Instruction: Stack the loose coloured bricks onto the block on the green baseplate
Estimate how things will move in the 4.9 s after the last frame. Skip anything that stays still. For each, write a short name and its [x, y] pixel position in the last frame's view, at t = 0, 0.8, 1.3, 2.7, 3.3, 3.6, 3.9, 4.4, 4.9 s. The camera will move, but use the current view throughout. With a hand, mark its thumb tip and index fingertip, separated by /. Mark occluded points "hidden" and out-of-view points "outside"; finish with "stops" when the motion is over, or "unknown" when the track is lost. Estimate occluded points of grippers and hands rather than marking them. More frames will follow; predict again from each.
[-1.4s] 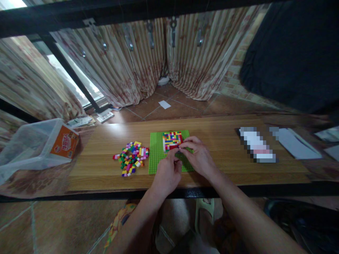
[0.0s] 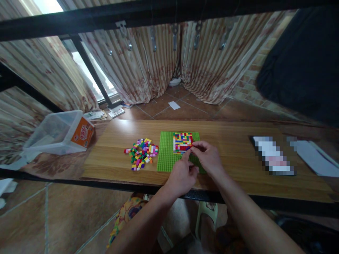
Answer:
green baseplate with brick block: [180, 151] [180, 151] [180, 151] [180, 151] [180, 151] [180, 151] [180, 151] [180, 152] [198, 154]
small orange brick: hidden hidden hidden [197, 144] [189, 147] [189, 147] [189, 148] hidden hidden
left hand: [197, 170]/[196, 152] [154, 158]/[150, 161] [152, 160]/[152, 163] [173, 153]/[172, 152] [173, 157]/[175, 154] [174, 157]/[176, 154] [175, 158]/[176, 154] [175, 157]/[174, 148] [200, 170]/[202, 159]
right hand: [192, 148]/[191, 145] [199, 141]/[196, 140] [198, 140]/[195, 141] [198, 144]/[196, 145] [190, 148]/[187, 149] [189, 149]/[187, 149] [188, 149]/[189, 148] [189, 148]/[190, 145] unknown

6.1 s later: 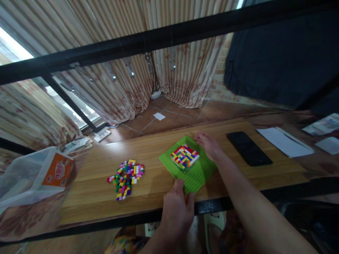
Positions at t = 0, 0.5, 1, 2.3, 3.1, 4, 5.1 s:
green baseplate with brick block: [188, 163] [186, 172] [179, 169] stops
bunch of mostly yellow bricks: hidden hidden hidden hidden [134, 163] [164, 153] [162, 159]
left hand: [189, 194]/[187, 186] [173, 178]/[174, 174] [175, 185]/[172, 171] [129, 187]/[133, 178] [134, 165]/[135, 159] [164, 156]/[160, 157] [162, 154]/[160, 154]
right hand: [197, 134]/[196, 135] [203, 139]/[202, 140] unknown

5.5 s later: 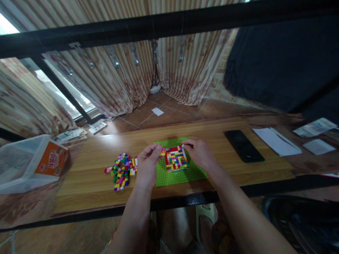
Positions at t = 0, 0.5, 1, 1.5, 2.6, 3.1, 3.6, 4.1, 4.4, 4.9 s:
bunch of mostly yellow bricks: [163, 152] [162, 152] [163, 153] [164, 153] [171, 151] [164, 149] stops
left hand: [164, 147]/[161, 147] [163, 147]/[161, 149] [165, 147]/[163, 149] [165, 148]/[162, 150] [174, 154]/[173, 149] [168, 152]/[165, 148] stops
right hand: [185, 145]/[179, 145] [184, 146]/[178, 147] [180, 147]/[179, 145] [181, 147]/[179, 146] [175, 149]/[175, 153] [187, 150]/[185, 150] [183, 149]/[183, 149] [187, 144]/[186, 146] [183, 146]/[182, 147] [182, 146]/[182, 147]

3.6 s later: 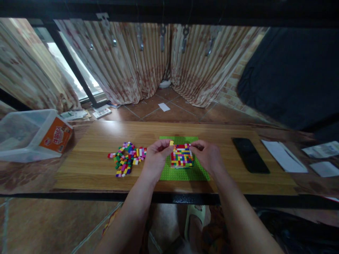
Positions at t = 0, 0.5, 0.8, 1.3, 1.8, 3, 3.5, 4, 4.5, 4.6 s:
right hand: [190, 147]/[189, 147] [195, 143]/[192, 144] [190, 144]/[188, 145] [189, 144]/[188, 146] [179, 147]/[177, 148] [184, 144]/[182, 147] stops

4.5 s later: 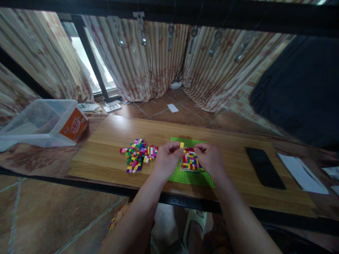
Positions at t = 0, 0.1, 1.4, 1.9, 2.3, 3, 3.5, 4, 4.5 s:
bunch of mostly yellow bricks: [182, 146] [182, 146] [188, 146] [190, 147] [181, 144] [180, 145] [179, 145] [183, 146] [189, 145]
left hand: [184, 150]/[185, 150] [184, 150]/[185, 150] [192, 149]/[189, 148] [193, 149]/[191, 148] [184, 146]/[184, 141] [183, 147]/[182, 143] [182, 147]/[181, 143] [184, 148]/[182, 146] [189, 147]/[189, 145]
right hand: [196, 148]/[193, 149] [196, 148]/[192, 149] [193, 149]/[190, 149] [195, 149]/[193, 149] [204, 148]/[202, 146] [197, 150]/[193, 150] [198, 147]/[197, 145] [197, 147]/[194, 147] [196, 147]/[192, 147]

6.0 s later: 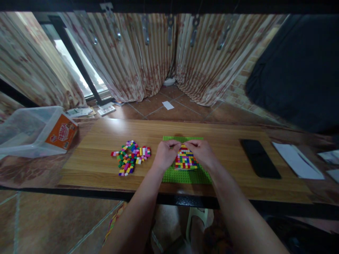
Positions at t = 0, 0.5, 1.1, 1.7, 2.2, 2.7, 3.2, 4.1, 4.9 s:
bunch of pink, white and red bricks: [145, 152] [145, 152] [146, 151] [163, 142] [173, 140] [173, 143] [166, 142] [163, 142] [163, 143]
left hand: [181, 145]/[185, 147] [176, 144]/[182, 145] [146, 155]/[152, 146] [169, 147]/[169, 131] [181, 144]/[180, 139] [182, 143]/[179, 150] [172, 139]/[170, 144] [170, 140]/[169, 144] [169, 140]/[167, 145]
right hand: [184, 143]/[181, 146] [186, 143]/[183, 146] [193, 140]/[190, 142] [180, 142]/[179, 140] [182, 143]/[180, 146] [180, 145]/[179, 149] [193, 140]/[192, 142] [178, 144]/[176, 146] [179, 146]/[176, 147]

